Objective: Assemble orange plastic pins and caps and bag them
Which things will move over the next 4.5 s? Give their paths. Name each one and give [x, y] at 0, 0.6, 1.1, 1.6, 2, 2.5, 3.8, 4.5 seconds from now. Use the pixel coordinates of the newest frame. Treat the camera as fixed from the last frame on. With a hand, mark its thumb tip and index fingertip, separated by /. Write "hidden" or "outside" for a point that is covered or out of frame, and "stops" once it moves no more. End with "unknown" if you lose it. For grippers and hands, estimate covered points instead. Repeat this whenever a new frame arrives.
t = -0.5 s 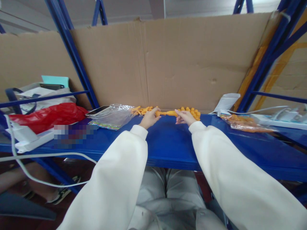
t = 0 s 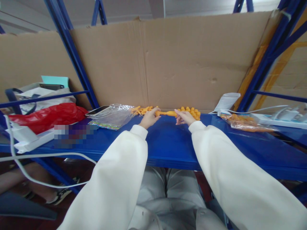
orange T-shaped plastic pin: [160, 113] [160, 112] [165, 119] [171, 117] stops
orange plastic cap: [172, 114] [171, 118] [171, 123] stops
left hand: [159, 117]/[160, 111] [158, 117]/[160, 107] [154, 122]/[157, 118] [157, 122]/[160, 120] [159, 120]/[161, 113] [164, 120]/[171, 117] [162, 119]/[164, 118] [162, 119]/[163, 118]
right hand: [172, 107]/[172, 115] [168, 123]/[169, 118] [170, 126]/[167, 120] [172, 123]/[169, 119] [171, 122]/[169, 119] [168, 119]/[166, 118] [170, 118]/[167, 119] [168, 116]/[168, 119]

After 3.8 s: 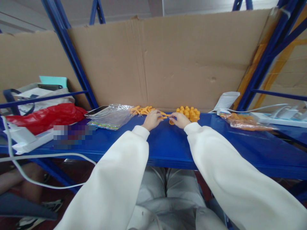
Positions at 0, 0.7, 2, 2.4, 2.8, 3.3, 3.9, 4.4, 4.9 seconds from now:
orange T-shaped plastic pin: hidden hidden [153, 112] [153, 112] [157, 113] stops
orange plastic cap: hidden hidden [193, 120] [186, 117] [179, 114] [176, 114] [172, 114] stops
left hand: [161, 119]/[163, 117] [161, 119]/[162, 118] [154, 115]/[154, 109] [155, 115]/[155, 109] [157, 117]/[157, 111] [157, 117]/[158, 111] stops
right hand: [169, 118]/[166, 118] [167, 116]/[168, 118] [191, 116]/[190, 114] unknown

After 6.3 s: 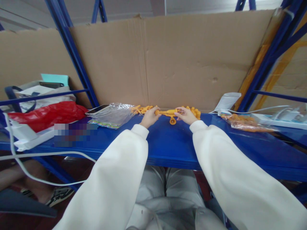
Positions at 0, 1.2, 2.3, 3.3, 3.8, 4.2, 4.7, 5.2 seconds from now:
orange T-shaped plastic pin: [160, 112] [164, 110] [169, 113] [173, 113] [168, 112] stops
orange plastic cap: [172, 112] [173, 116] [170, 120] [169, 119] stops
orange T-shaped plastic pin: hidden hidden hidden [152, 109] [157, 119] stops
left hand: [160, 115]/[160, 110] [159, 115]/[162, 103] [158, 117]/[161, 114] [154, 104]/[154, 103] [157, 114]/[157, 114] [158, 121]/[157, 119] [157, 122]/[157, 123] [158, 122]/[156, 123]
right hand: [171, 113]/[172, 110] [168, 117]/[170, 116] [172, 118]/[168, 119] [172, 121]/[168, 117] [176, 119]/[172, 117] unknown

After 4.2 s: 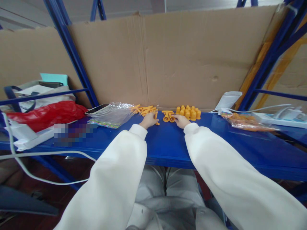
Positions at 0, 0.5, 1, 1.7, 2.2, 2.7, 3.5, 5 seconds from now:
orange T-shaped plastic pin: [156, 118] [158, 120] [158, 119] [158, 116] [158, 116] [159, 115] [159, 113] [159, 112]
orange plastic cap: [182, 113] [182, 113] [182, 113] [178, 115] [176, 114] [173, 114] [171, 112] [171, 111]

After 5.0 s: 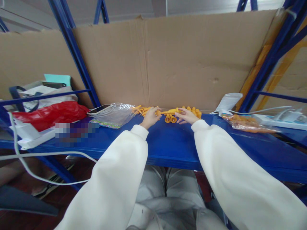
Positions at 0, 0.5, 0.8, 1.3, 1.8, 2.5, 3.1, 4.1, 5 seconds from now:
orange plastic cap: [173, 112] [173, 112] [173, 112] [173, 113] [173, 112] [168, 113] [160, 119] [163, 120] [164, 120]
left hand: [159, 115]/[161, 111] [160, 115]/[161, 111] [159, 115]/[161, 111] [160, 115]/[162, 111] [159, 114]/[161, 110] [155, 113]/[159, 110] [157, 112]/[161, 113] [165, 118]/[166, 119] [150, 119]/[152, 120]
right hand: [172, 111]/[174, 110] [173, 111]/[174, 109] [173, 109]/[173, 113] [171, 110]/[172, 113] [171, 111]/[173, 111] [172, 126]/[172, 120] [172, 125]/[172, 122] [179, 122]/[178, 114] [178, 120]/[177, 113]

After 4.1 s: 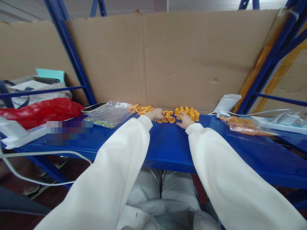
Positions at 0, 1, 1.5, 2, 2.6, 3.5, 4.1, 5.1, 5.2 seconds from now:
orange T-shaped plastic pin: hidden [144, 115] [149, 118] [151, 121] [154, 121] [154, 118] [157, 117] [157, 114] [157, 113]
orange plastic cap: hidden [180, 116] [180, 116] [180, 118] [179, 119] [170, 115] [172, 112] [169, 114] [169, 114]
left hand: [162, 118]/[163, 119] [146, 118]/[148, 120] [149, 107]/[149, 110] [154, 111]/[151, 117] [155, 122]/[152, 124] [156, 119]/[154, 120] [157, 118]/[156, 118] [156, 115]/[159, 113] [156, 115]/[159, 110]
right hand: [176, 123]/[175, 115] [175, 120]/[175, 114] [175, 118]/[175, 115] [175, 120]/[174, 115] [176, 122]/[173, 118] [172, 118]/[166, 112] [174, 115]/[169, 108] [173, 116]/[165, 109] [173, 116]/[166, 110]

